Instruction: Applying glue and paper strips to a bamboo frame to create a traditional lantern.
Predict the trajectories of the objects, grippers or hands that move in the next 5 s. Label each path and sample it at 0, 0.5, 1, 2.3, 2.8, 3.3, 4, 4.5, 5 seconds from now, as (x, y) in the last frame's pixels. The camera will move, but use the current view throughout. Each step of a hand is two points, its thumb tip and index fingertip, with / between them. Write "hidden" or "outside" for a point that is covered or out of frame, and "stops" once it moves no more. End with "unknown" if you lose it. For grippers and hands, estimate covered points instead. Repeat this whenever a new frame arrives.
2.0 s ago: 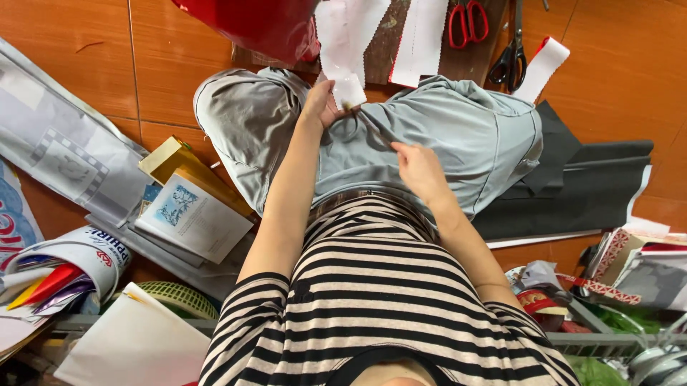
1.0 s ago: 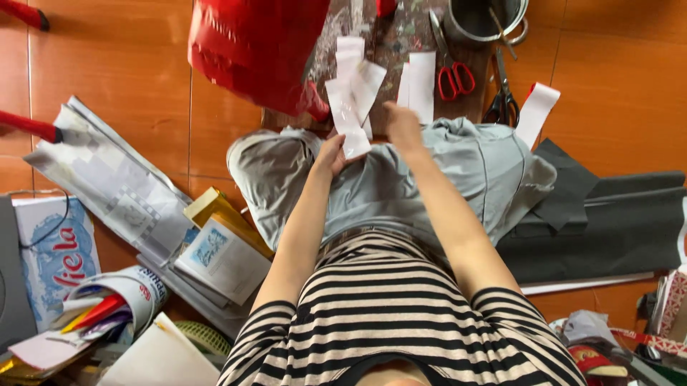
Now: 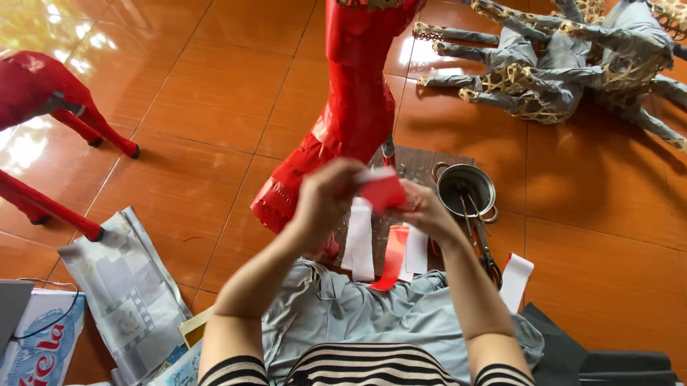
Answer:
red paper horse figure: (341, 118) (341, 118) (341, 118) (341, 103) (334, 107) (332, 114) (330, 118) (349, 109) (364, 129)
red and white paper strip: (381, 190) (360, 4) (360, 11) (346, 24) hidden hidden hidden hidden hidden
left hand: (361, 186)/(364, 170) outside outside outside outside/(333, 2) (317, 12)/(333, 13) (327, 22)/(354, 24) (281, 69)/(288, 60) (314, 252)/(312, 241)
right hand: (385, 214)/(382, 187) (426, 36)/(420, 35) (395, 47)/(390, 42) (379, 42)/(372, 34) (400, 18)/(421, 4) (382, 59)/(393, 37) (386, 77)/(390, 52) (391, 133)/(400, 117) (376, 167)/(374, 157)

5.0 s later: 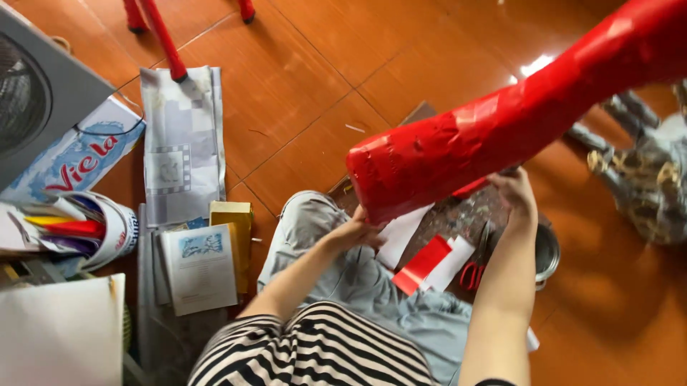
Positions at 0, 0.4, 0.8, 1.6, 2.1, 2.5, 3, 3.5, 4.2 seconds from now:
red paper horse figure: (505, 129) (520, 132) (483, 138) (481, 141) (470, 171) stops
glue brush stick: (529, 251) (529, 251) (529, 251) (529, 251) (527, 248) (503, 246) (505, 246) (406, 219) (391, 253)
red and white paper strip: (401, 234) (401, 234) (401, 234) (401, 234) (412, 217) (403, 220) (393, 215) (388, 223) (394, 216)
left hand: (379, 217)/(381, 205) (409, 182)/(412, 166) (411, 179)/(412, 167) (403, 179)/(406, 161) (388, 243)/(375, 229) (377, 243)/(371, 233) (377, 240)/(384, 236) (376, 239)/(382, 239) (378, 230)/(388, 236)
right hand: (488, 174)/(492, 163) (472, 177)/(487, 171) (423, 176)/(444, 165) (461, 207)/(482, 194) (521, 263)/(527, 255) (479, 269)/(493, 268) (488, 279)/(473, 272) (412, 248)/(411, 237) (400, 287)/(397, 277)

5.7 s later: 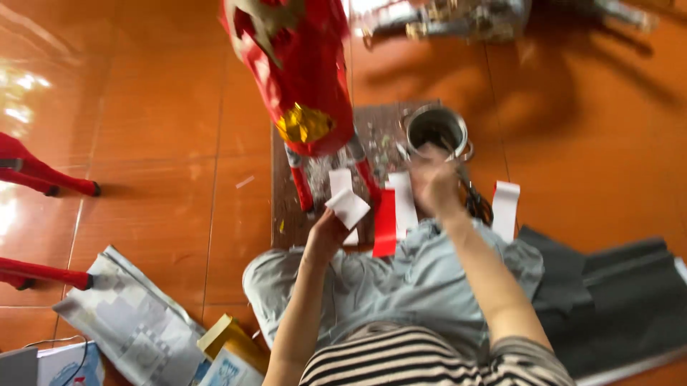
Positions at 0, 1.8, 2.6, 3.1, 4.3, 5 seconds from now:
red paper horse figure: (301, 70) (301, 70) (301, 70) (298, 82) (306, 97) (268, 167)

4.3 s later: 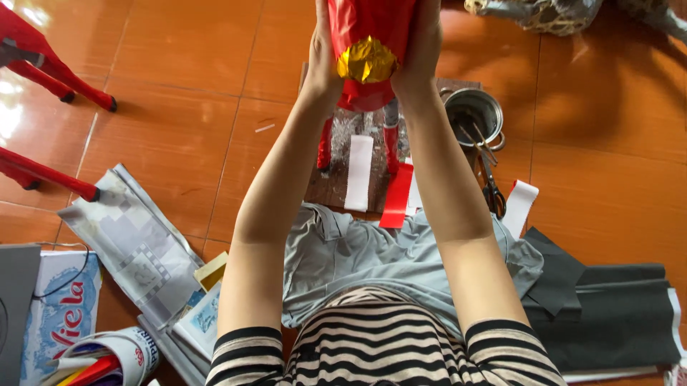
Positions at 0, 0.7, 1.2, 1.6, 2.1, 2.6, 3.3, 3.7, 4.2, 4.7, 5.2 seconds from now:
red paper horse figure: (368, 48) (308, 118) stops
glue brush stick: (470, 139) (470, 139) (470, 139) (470, 139) (470, 139) (470, 139) (476, 133) (446, 153) (390, 201) (306, 163) (309, 181)
red and white paper strip: (396, 195) (396, 195) (414, 205) (411, 210) (384, 191) (364, 183) stops
red and white paper strip: (414, 195) (414, 195) (414, 195) (427, 180) (397, 225) (403, 223) (379, 232) (358, 209) (343, 204) (340, 203) (345, 196)
left hand: (339, 28)/outside (304, 172)/(313, 175) (351, 228)/(358, 229) (365, 236)/(371, 233) (357, 218)/(359, 210) (387, 232)/(382, 215) (373, 234)/(379, 230) (348, 209)/(350, 203) (335, 219)/(343, 216) (338, 220)/(342, 213) (333, 209)/(345, 209)
right hand: outside (412, 193)/(407, 188) (407, 208)/(420, 204) (409, 205)/(414, 207) (393, 208)/(397, 203) (423, 220)/(426, 214) (470, 185)/(473, 181) (444, 196)/(436, 200) (433, 220)/(417, 222) (362, 210)/(356, 207) (367, 250)/(362, 243)

